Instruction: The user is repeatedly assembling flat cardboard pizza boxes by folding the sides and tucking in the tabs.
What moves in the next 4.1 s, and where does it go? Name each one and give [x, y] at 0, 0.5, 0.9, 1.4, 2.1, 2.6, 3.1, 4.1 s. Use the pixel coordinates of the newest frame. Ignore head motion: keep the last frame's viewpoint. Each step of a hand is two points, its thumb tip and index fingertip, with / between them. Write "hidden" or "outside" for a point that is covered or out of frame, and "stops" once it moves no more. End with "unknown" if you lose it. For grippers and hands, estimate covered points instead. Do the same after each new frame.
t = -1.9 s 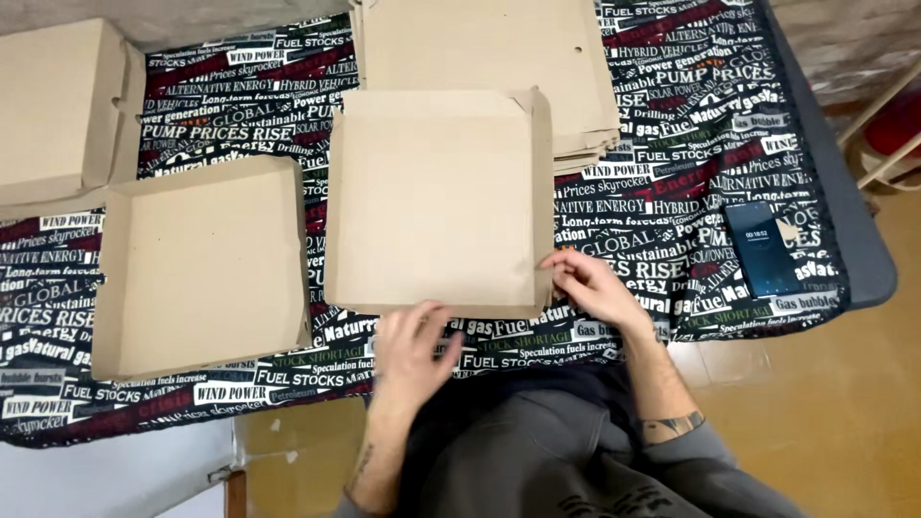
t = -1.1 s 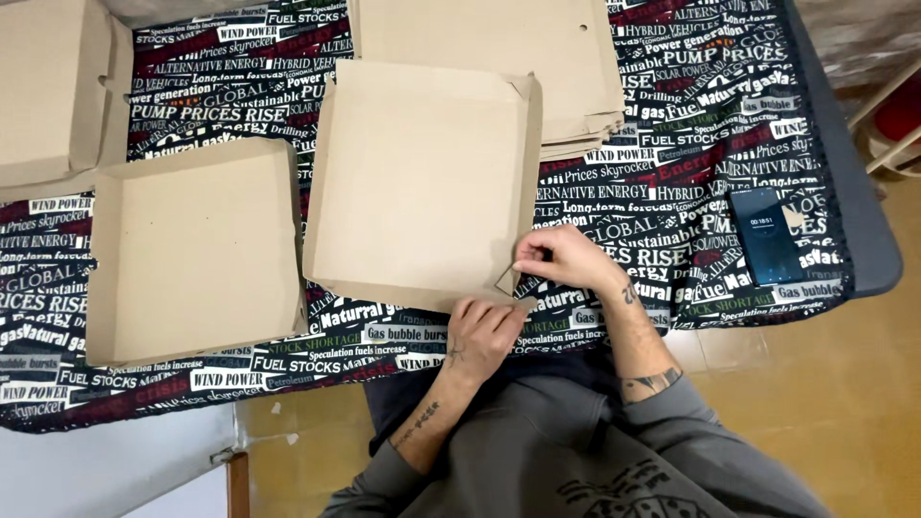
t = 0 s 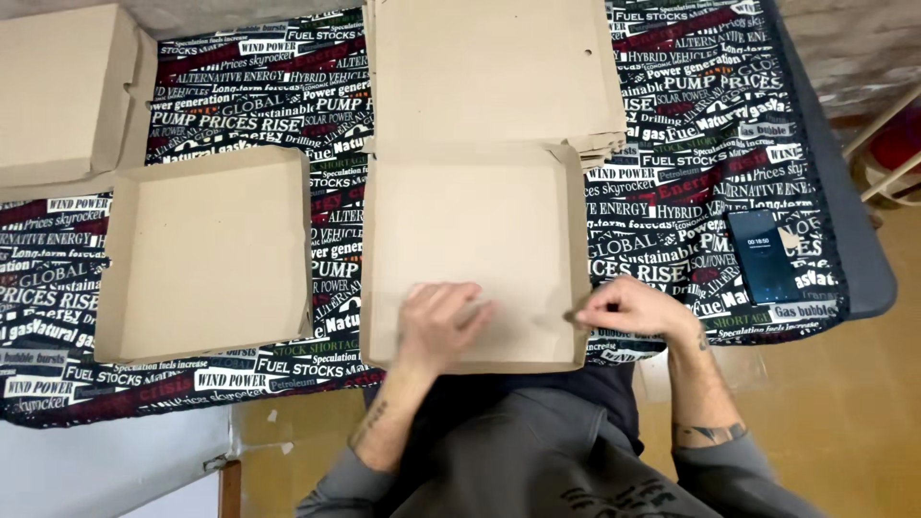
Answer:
cardboard pizza box base: [473, 256] [473, 265] [476, 284] [479, 287] [486, 304] [486, 304] hidden hidden
cardboard pizza box lid: [207, 255] [207, 255] [207, 255] [207, 255] [221, 254] [433, 232] [526, 275] [478, 273]
left hand: [495, 304]/[480, 295] [395, 171]/[393, 150] [392, 192]/[389, 185] [364, 196]/[354, 180] [282, 338]/[275, 339] [321, 458]/[248, 418] [399, 394]/[392, 367] [391, 347]/[376, 334]
right hand: [574, 324]/[594, 340] [572, 173]/[576, 156] [566, 182]/[557, 172] [565, 189]/[563, 172] [633, 257]/[641, 234] [620, 368]/[629, 277] [639, 362]/[632, 335] [581, 329]/[595, 316]

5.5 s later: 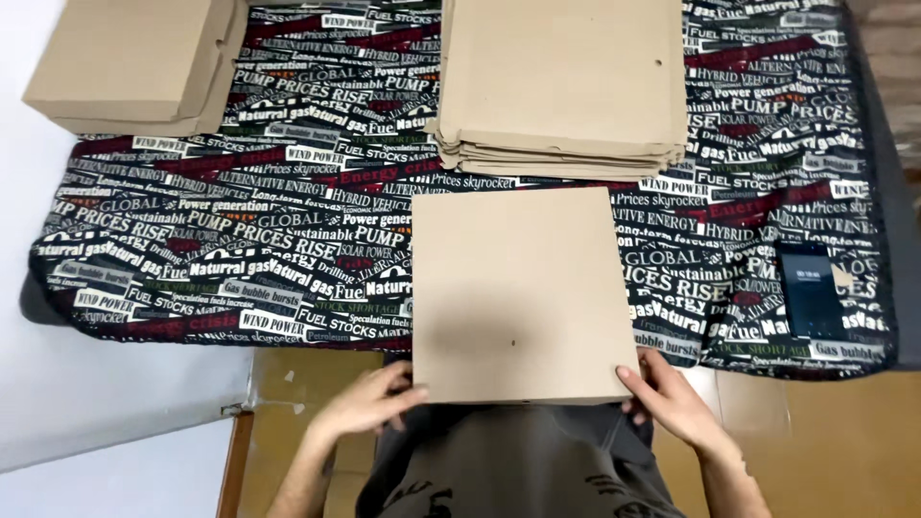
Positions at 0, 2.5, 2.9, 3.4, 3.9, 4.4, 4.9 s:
cardboard pizza box lid: [521, 295] [81, 12] [102, 30] stops
cardboard pizza box lid: [561, 65] [561, 65] [561, 65] [561, 65] [572, 58] [564, 115] [570, 98]
left hand: [423, 392]/[414, 367] [161, 79]/[126, 70] [438, 123]/[430, 100] [482, 152]/[484, 137] [494, 123]/[496, 112] [481, 193]/[486, 192] [465, 215]/[457, 186]
right hand: [623, 372]/[620, 365] [481, 302]/[479, 280] [479, 306]/[473, 289] [502, 320]/[499, 302] [506, 318]/[500, 306] [545, 239]/[567, 191] [547, 186]/[549, 185]

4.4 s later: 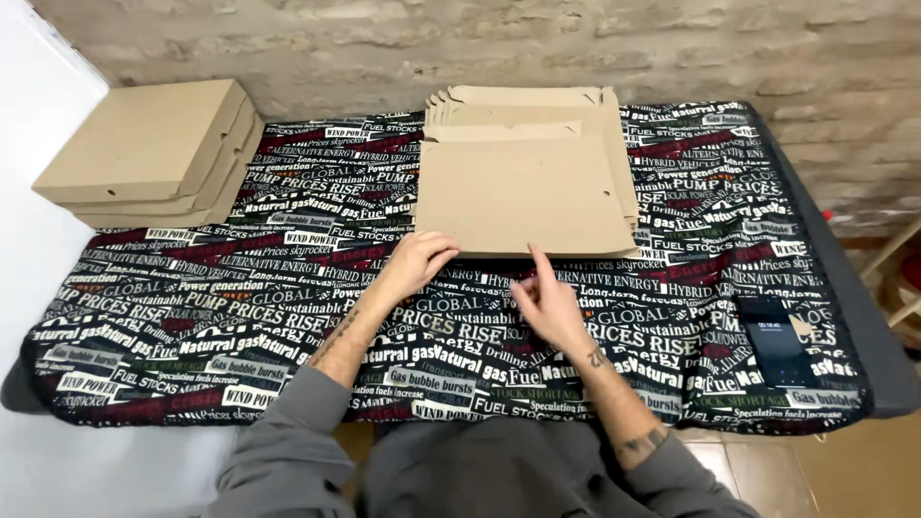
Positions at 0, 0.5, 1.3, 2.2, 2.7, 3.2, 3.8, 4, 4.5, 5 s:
cardboard pizza box lid: [524, 190] [529, 178] [528, 182] [528, 181] [497, 188] [492, 188] [517, 180] stops
left hand: [455, 253]/[460, 252] [444, 275]/[436, 251] [443, 254]/[442, 250] [451, 251]/[450, 246] [421, 248]/[414, 224] [438, 246]/[432, 239] [447, 255]/[449, 251] [446, 254]/[447, 251] [451, 252]/[451, 249] [442, 246]/[442, 245]
right hand: [514, 290]/[529, 248] [515, 248]/[518, 248] [509, 254]/[511, 251] [507, 252]/[507, 246] [587, 217]/[583, 212] [507, 266]/[503, 250] [520, 253]/[515, 247] [523, 249]/[517, 242] [513, 258]/[506, 252] [516, 255]/[509, 250]

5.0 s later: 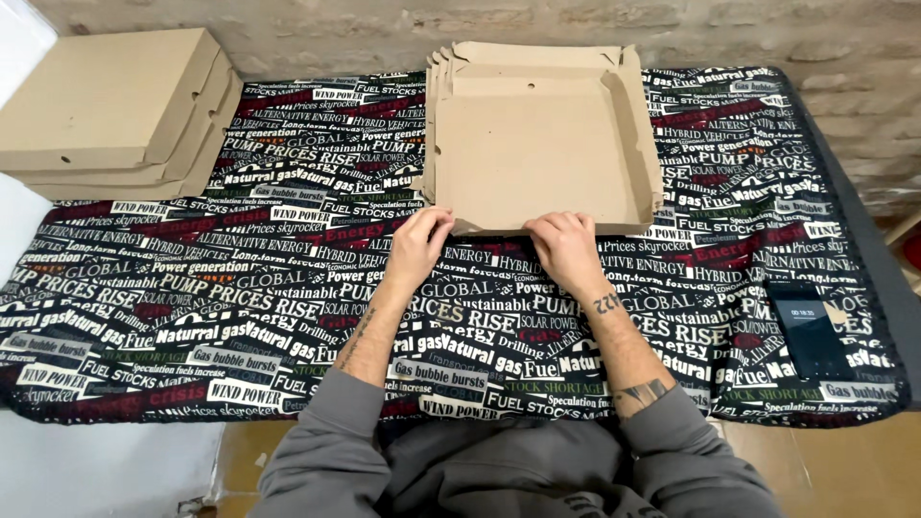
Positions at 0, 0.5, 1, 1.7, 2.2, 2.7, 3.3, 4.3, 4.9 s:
cardboard pizza box lid: [538, 154] [541, 154] [522, 210] [498, 271] [500, 283] [499, 285] [496, 290] [495, 292] [357, 292]
cardboard pizza box base: [547, 58] [547, 58] [547, 58] [547, 58] [547, 58] [547, 58] [547, 58] [547, 58] [557, 127]
left hand: [450, 224]/[451, 222] [471, 240]/[469, 221] [438, 306]/[439, 303] [415, 178]/[401, 154] [413, 193]/[415, 184] [413, 194]/[415, 184] [413, 195]/[415, 187] [405, 286]/[379, 283] [255, 309]/[248, 295]
right hand: [533, 234]/[525, 228] [530, 237]/[522, 233] [594, 226]/[589, 209] [587, 179]/[584, 172] [603, 182]/[597, 173] [597, 183]/[591, 178] [586, 189]/[582, 185] [581, 231]/[593, 231] [562, 202]/[560, 187]

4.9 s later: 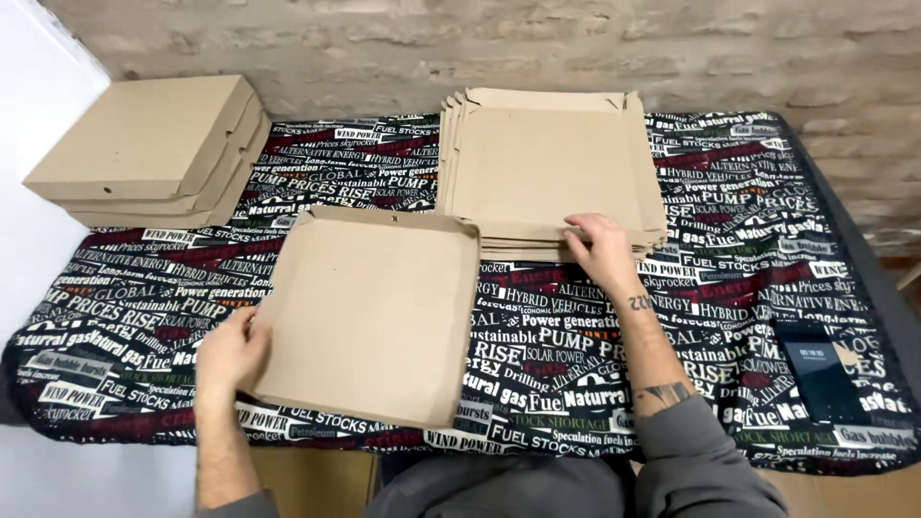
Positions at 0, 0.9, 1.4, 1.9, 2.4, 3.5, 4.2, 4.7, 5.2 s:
cardboard pizza box lid: [366, 317] [287, 298] stops
cardboard pizza box base: [554, 164] [558, 184] [565, 198] [562, 199] [563, 213] [532, 322] [525, 334] stops
left hand: [268, 330]/[262, 317] [415, 301]/[405, 265] [490, 270]/[479, 244] [488, 278]/[487, 274] [484, 290]/[485, 286] [448, 226]/[456, 208] [452, 224]/[454, 221] [428, 233]/[430, 225] [431, 228]/[429, 234]
right hand: [566, 233]/[564, 219] [589, 231]/[588, 230] [575, 265]/[569, 263] [666, 245]/[677, 246] [644, 255]/[654, 255] [642, 232]/[637, 228] [612, 249]/[604, 241] stops

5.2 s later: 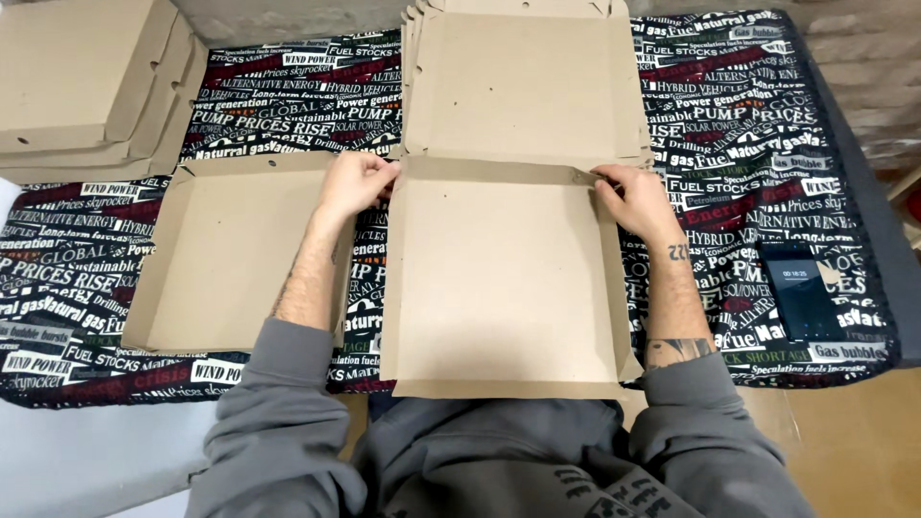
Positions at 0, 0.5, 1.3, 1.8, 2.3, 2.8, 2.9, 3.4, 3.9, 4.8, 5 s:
cardboard pizza box lid: [239, 255] [239, 255] [239, 255] [239, 255] [246, 255] [238, 189] [189, 218] [593, 237] [549, 278] [515, 270] [511, 273]
left hand: [397, 167]/[396, 174] [402, 167]/[405, 184] [401, 190]/[408, 174] [396, 181]/[400, 169] [358, 338]/[332, 326] [225, 360]/[221, 362] [155, 437]/[146, 450] [367, 383]/[411, 378] [436, 397]/[411, 377] [421, 375]/[395, 366] [409, 376]/[394, 359]
right hand: [599, 183]/[594, 167] [597, 184]/[591, 168] [596, 183]/[591, 169] [597, 199]/[595, 167] [602, 186]/[605, 165] [675, 194]/[672, 179] [683, 211]/[680, 194] [747, 369]/[729, 321] [648, 354]/[657, 328] [612, 304]/[626, 304] [606, 307]/[620, 304]

